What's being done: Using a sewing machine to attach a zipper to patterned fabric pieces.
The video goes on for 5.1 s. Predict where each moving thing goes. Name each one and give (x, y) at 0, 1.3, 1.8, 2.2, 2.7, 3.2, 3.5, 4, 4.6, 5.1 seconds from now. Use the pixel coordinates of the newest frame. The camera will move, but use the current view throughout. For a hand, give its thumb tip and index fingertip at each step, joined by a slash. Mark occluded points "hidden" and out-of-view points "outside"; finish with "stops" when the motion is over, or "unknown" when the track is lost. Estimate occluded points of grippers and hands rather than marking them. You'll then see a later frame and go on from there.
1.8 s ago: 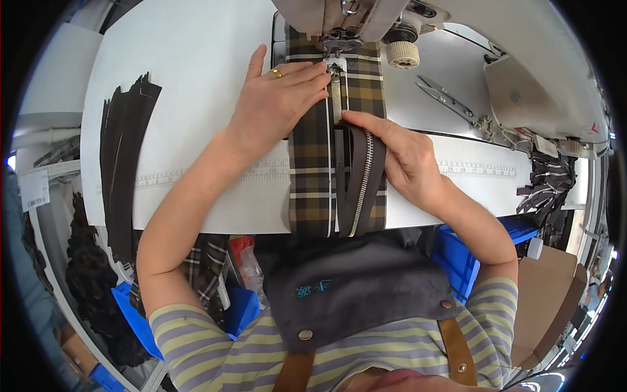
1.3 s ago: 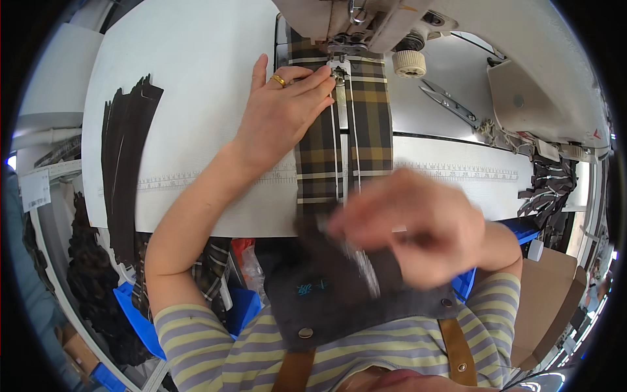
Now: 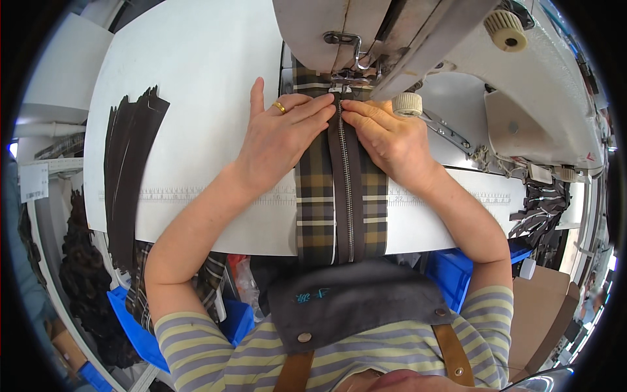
dark zipper with metal teeth: (347, 174) (347, 173) (356, 163) (354, 165) (350, 176) (346, 177) stops
dark brown fabric strip: (133, 169) (133, 169) (133, 169) (133, 168) (239, 213) (263, 194) (301, 187) (300, 182) stops
left hand: (320, 126)/(328, 110) (323, 124)/(330, 110) (309, 120)/(311, 102) (146, 122)/(143, 117) (204, 220)/(225, 193) (255, 149)/(280, 124) (307, 119)/(336, 97) (306, 125)/(330, 106) stops
right hand: (359, 131)/(348, 116) (356, 131)/(353, 114) (358, 125)/(356, 105) (360, 123)/(358, 105) (351, 125)/(353, 109) (348, 130)/(350, 110) (347, 133)/(348, 112) stops

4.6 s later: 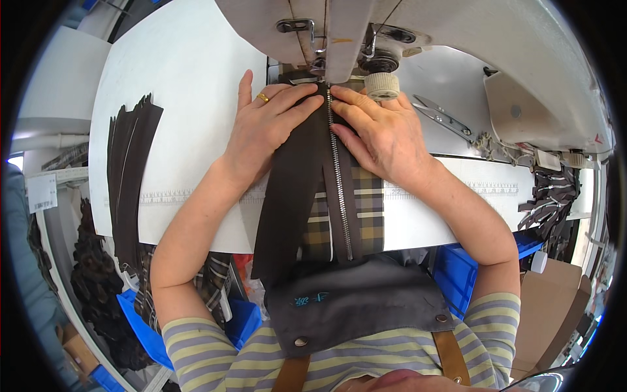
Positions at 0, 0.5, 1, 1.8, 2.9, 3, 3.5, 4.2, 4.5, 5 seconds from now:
right hand: (339, 129)/(339, 106) (339, 130)/(339, 106) (338, 127)/(336, 105) (337, 127)/(342, 102) (337, 124)/(342, 86) (340, 122)/(344, 83) unknown

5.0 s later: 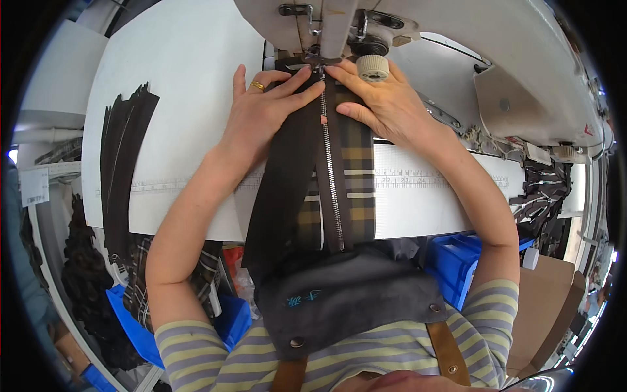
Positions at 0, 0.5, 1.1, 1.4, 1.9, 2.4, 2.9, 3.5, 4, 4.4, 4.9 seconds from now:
dark zipper with metal teeth: (329, 157) (331, 158) (330, 157) (330, 157) (332, 159) (331, 157) (333, 160) (338, 161) (327, 125) (344, 163) (342, 170)
dark brown fabric strip: (289, 165) (294, 166) (291, 164) (291, 165) (293, 170) (293, 169) (296, 172) (297, 170) (286, 160) (286, 180) (300, 173)
left hand: (299, 117)/(320, 86) (292, 116)/(322, 88) (304, 119)/(324, 89) (305, 119)/(322, 89) (285, 118)/(320, 90) (286, 119)/(320, 92) (299, 177)/(318, 152) (293, 224)/(311, 204) (280, 206)/(291, 184) (272, 217)/(300, 197) (301, 226)/(311, 208)
right hand: (349, 105)/(346, 68) (360, 103)/(339, 83) (375, 68)/(375, 63) (381, 74)/(388, 75) (383, 74)/(389, 74) (347, 111)/(335, 92) (371, 182)/(358, 160) (356, 239)/(332, 223) (422, 177)/(409, 150) (366, 237)/(354, 225) (338, 243)/(328, 225)

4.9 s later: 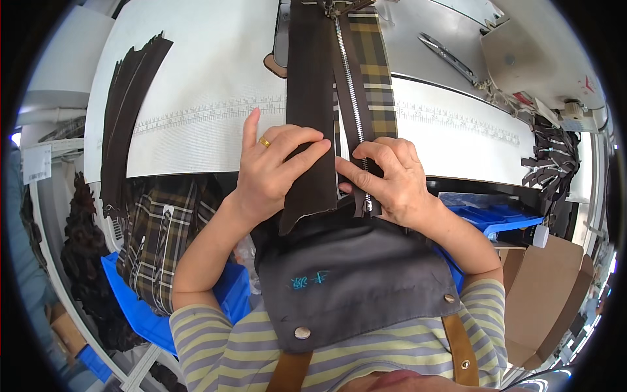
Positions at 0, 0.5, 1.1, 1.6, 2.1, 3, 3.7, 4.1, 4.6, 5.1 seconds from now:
dark zipper with metal teeth: (354, 106) (354, 107) (355, 110) (355, 111) (349, 114) (344, 114) (343, 99) (342, 97) stops
left hand: (309, 164)/(321, 142) (324, 173)/(328, 145) (319, 179)/(327, 144) (310, 170)/(326, 144) (307, 167)/(327, 140) (318, 174)/(329, 144) (288, 172)/(320, 149) (326, 46)/(340, 32) (329, 52)/(335, 35) (324, 66)/(328, 37)
right hand: (349, 184)/(339, 160) (347, 187)/(337, 164) (347, 186)/(337, 163) (357, 189)/(347, 164) (357, 194)/(344, 178) (348, 200)/(340, 181) (353, 190)/(338, 158) (353, 192)/(340, 162) (357, 190)/(341, 161) (359, 190)/(340, 160)

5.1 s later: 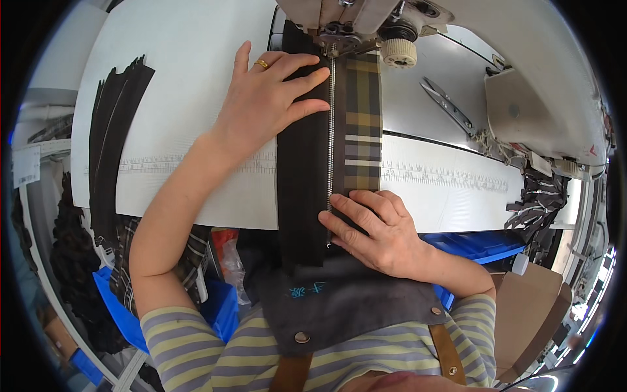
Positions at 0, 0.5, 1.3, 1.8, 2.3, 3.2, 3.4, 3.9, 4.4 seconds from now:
plaid fabric panel: (357, 135) (356, 133) (355, 117) (329, 173) (326, 153) (324, 144) (324, 132) (326, 120) (325, 119)
dark zipper with metal teeth: (331, 142) (332, 140) (333, 111) (332, 88) (333, 73) (333, 70) (332, 65) stops
dark brown fabric strip: (303, 147) (303, 144) (305, 129) (307, 89) (306, 56) (303, 53) (302, 40) (303, 35) (302, 33)
left hand: (316, 107)/(322, 75) (312, 118)/(320, 80) (312, 114)/(323, 77) (312, 111)/(322, 77) (314, 102)/(322, 74) (306, 101)/(321, 86) (310, 84)/(322, 73) (311, 74)/(322, 65) (312, 73)/(323, 63)
right hand: (343, 239)/(326, 214) (340, 233)/(326, 203) (338, 200)/(326, 167) (341, 155)/(328, 123) (343, 115)/(335, 89) (355, 119)/(338, 99) (355, 106)/(338, 84) (374, 69)/(367, 65) (355, 59)/(350, 70)

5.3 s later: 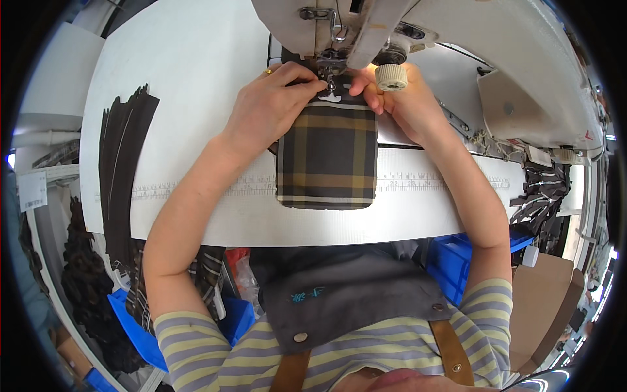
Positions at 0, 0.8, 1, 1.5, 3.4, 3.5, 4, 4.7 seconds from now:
plaid fabric panel: (327, 137) (326, 139) (327, 139) (324, 140) (325, 123) (330, 123) (324, 133) (324, 134)
left hand: (305, 97)/(321, 85) (308, 98)/(317, 86) (308, 95)/(321, 83) (312, 97)/(318, 82) (315, 83)/(316, 77) (312, 81)/(311, 76) (311, 82)/(310, 75) (303, 89)/(311, 81)
right hand: (358, 70)/(351, 84) (345, 95)/(344, 88) (343, 96)/(344, 87) (332, 98)/(336, 88) (336, 167)/(330, 152) (344, 172)/(339, 159) (298, 189)/(291, 119) (298, 194)/(284, 122)

